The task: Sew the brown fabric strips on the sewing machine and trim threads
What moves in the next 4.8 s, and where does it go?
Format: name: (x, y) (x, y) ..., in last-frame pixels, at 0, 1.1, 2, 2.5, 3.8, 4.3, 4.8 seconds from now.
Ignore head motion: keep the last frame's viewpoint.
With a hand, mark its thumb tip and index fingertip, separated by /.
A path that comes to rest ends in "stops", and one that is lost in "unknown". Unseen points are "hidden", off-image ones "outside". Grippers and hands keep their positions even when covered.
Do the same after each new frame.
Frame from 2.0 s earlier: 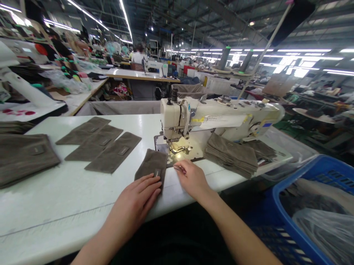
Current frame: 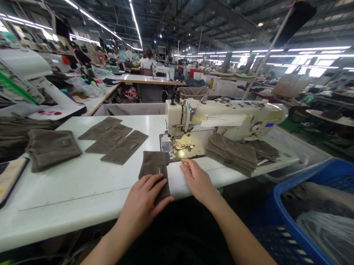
brown fabric piece with label: (155, 172) (156, 171) (154, 171) (156, 177) (157, 178) (162, 180) (161, 174)
pink thread snips: (185, 165) (179, 178) (173, 181) (172, 183) (179, 186) (180, 168) (182, 159)
left hand: (169, 192)/(168, 182) (166, 188)/(168, 182) (165, 189)/(165, 182) (165, 191)/(164, 165) (167, 189)/(166, 161) (162, 159)/(159, 157) (161, 149)/(156, 151)
right hand: (182, 165)/(181, 161) (174, 180)/(176, 177) (169, 182)/(170, 180) (172, 183)/(170, 183) (178, 184)/(175, 187) (176, 167)/(171, 166) (173, 169)/(166, 164)

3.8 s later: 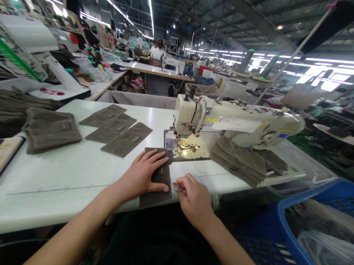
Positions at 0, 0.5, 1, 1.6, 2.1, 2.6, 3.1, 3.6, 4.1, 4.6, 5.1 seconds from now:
brown fabric piece with label: (157, 176) (163, 179) (164, 173) (164, 172) (164, 170) (163, 167) (163, 167) (170, 178) stops
pink thread snips: (180, 188) (183, 169) (188, 160) (188, 162) (190, 163) (192, 166) (193, 167) (193, 168) (192, 170) (190, 167) (186, 166)
left hand: (167, 189)/(168, 159) (165, 156)/(162, 154) (166, 146)/(160, 147) (165, 145)/(158, 145) (163, 143)/(158, 145) (162, 141)/(155, 142) (162, 142)/(157, 139) (180, 169)/(181, 168) (178, 166)/(176, 168) stops
right hand: (180, 186)/(176, 188) (180, 167)/(174, 166) (177, 170)/(169, 163) (177, 166)/(175, 166) (180, 168)/(178, 166) (181, 172)/(179, 167) (182, 171)/(180, 169) (183, 170)/(182, 168) (190, 171)/(188, 167) (186, 169)/(184, 164) (183, 168)/(180, 163)

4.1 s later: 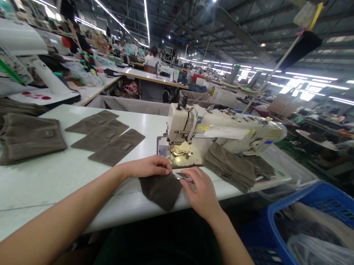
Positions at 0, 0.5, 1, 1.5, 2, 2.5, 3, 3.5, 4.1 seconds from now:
brown fabric piece with label: (161, 188) (162, 188) (161, 188) (161, 189) (161, 188) (164, 177) (148, 190) (145, 203) (150, 209)
pink thread snips: (185, 178) (183, 175) (179, 175) (179, 175) (188, 174) (186, 186) (157, 226) (153, 212) (154, 212)
left hand: (171, 175)/(169, 177) (171, 176)/(170, 178) (171, 175)/(168, 178) (172, 175)/(169, 179) (171, 178)/(170, 179) (168, 168)/(159, 175) (153, 201)/(157, 190) (150, 219)/(157, 204) (147, 223)/(155, 209)
right hand: (183, 180)/(181, 176) (179, 177)/(177, 172) (176, 177)/(173, 171) (177, 177)/(173, 173) (178, 174)/(180, 169) (178, 182)/(174, 181) (148, 219)/(145, 215) (154, 214)/(148, 197) (154, 213)/(149, 199)

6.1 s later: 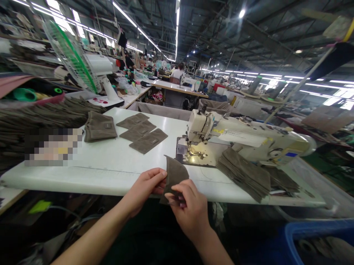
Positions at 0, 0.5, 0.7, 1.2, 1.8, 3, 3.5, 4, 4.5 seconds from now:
brown fabric piece with label: (175, 177) (175, 177) (175, 177) (176, 176) (174, 179) (170, 182) (162, 146) (168, 156) (169, 159)
pink thread snips: (179, 200) (175, 197) (175, 197) (177, 196) (182, 187) (190, 184) (210, 170) (216, 172) (216, 172)
left hand: (171, 172)/(167, 182) (170, 180)/(169, 182) (170, 181)/(170, 181) (170, 181)/(172, 179) (169, 185)/(171, 173) (163, 180)/(165, 168) (164, 152)/(172, 148) (176, 142)/(179, 144) (175, 157)/(179, 151)
right hand: (172, 194)/(171, 192) (170, 191)/(168, 186) (171, 191)/(168, 186) (172, 189)/(169, 186) (178, 187)/(176, 178) (186, 182)/(185, 174) (210, 169)/(209, 166) (186, 166)/(183, 158) (173, 188)/(170, 181)

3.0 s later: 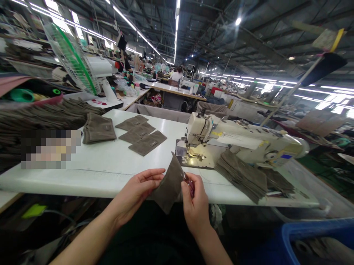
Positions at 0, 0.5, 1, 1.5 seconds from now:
brown fabric piece with label: (170, 184) (162, 148) (168, 158) (168, 161)
pink thread snips: (190, 185) (209, 172) (215, 174) (215, 174)
left hand: (163, 182)/(165, 170) (164, 154)/(172, 150) (176, 144)/(178, 146) (174, 159)/(179, 153)
right hand: (186, 184)/(185, 176) (209, 171)/(207, 168) (185, 168)/(182, 160) (173, 190)/(170, 183)

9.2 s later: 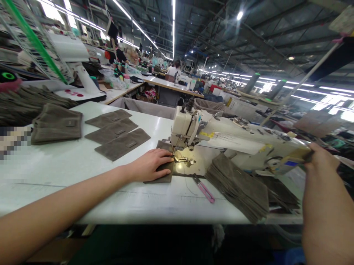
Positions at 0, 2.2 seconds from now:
right hand: (305, 146)/(317, 147) (309, 156)/(312, 160)

